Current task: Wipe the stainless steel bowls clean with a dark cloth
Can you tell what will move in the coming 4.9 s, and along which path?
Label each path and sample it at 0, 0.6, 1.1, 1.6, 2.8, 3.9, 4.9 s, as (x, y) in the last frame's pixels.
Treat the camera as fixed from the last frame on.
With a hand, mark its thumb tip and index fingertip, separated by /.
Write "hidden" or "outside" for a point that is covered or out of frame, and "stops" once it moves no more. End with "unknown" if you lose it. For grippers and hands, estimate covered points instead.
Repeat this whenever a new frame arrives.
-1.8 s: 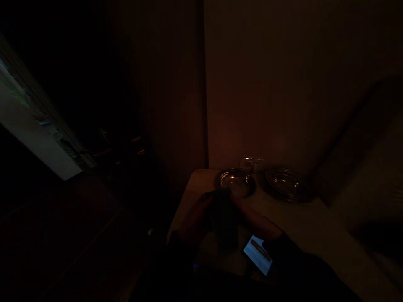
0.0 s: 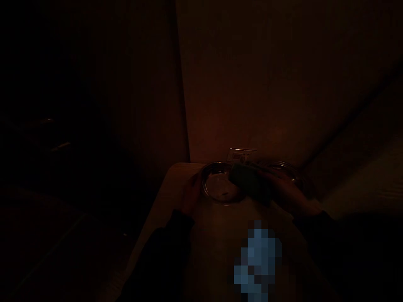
dark green cloth: (250, 182) (225, 192) (219, 193) hidden (216, 191) hidden (219, 195)
shallow stainless steel bowl: (223, 182) (223, 185) (223, 185) (222, 186) (223, 187) (226, 189) (228, 189)
left hand: (202, 173)/(207, 172) (202, 181)/(205, 177) stops
right hand: (256, 171)/(252, 170) (231, 193)/(219, 185) (222, 195)/(211, 190) unknown

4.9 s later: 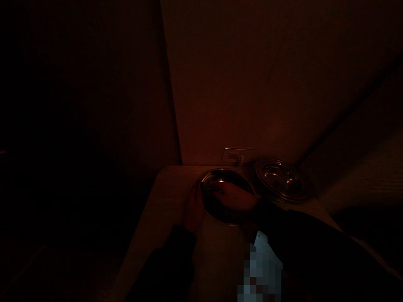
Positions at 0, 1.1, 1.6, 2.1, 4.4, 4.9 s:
dark green cloth: (217, 201) hidden (223, 213) hidden (218, 215) (226, 217)

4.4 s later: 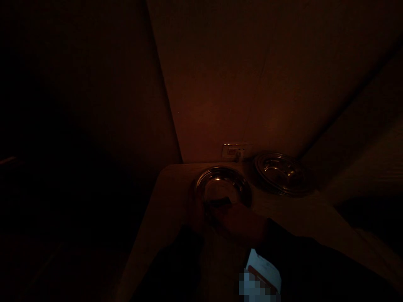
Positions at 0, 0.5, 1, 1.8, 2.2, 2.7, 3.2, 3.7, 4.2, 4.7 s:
dark green cloth: (217, 210) (225, 211) (218, 210) (219, 213) (221, 214) (220, 211) (219, 208) (220, 211) (212, 205) (216, 209)
right hand: (214, 222)/(209, 215) (226, 232)/(219, 225) (217, 233)/(212, 224) (220, 239)/(215, 228) (222, 238)/(215, 227) unknown

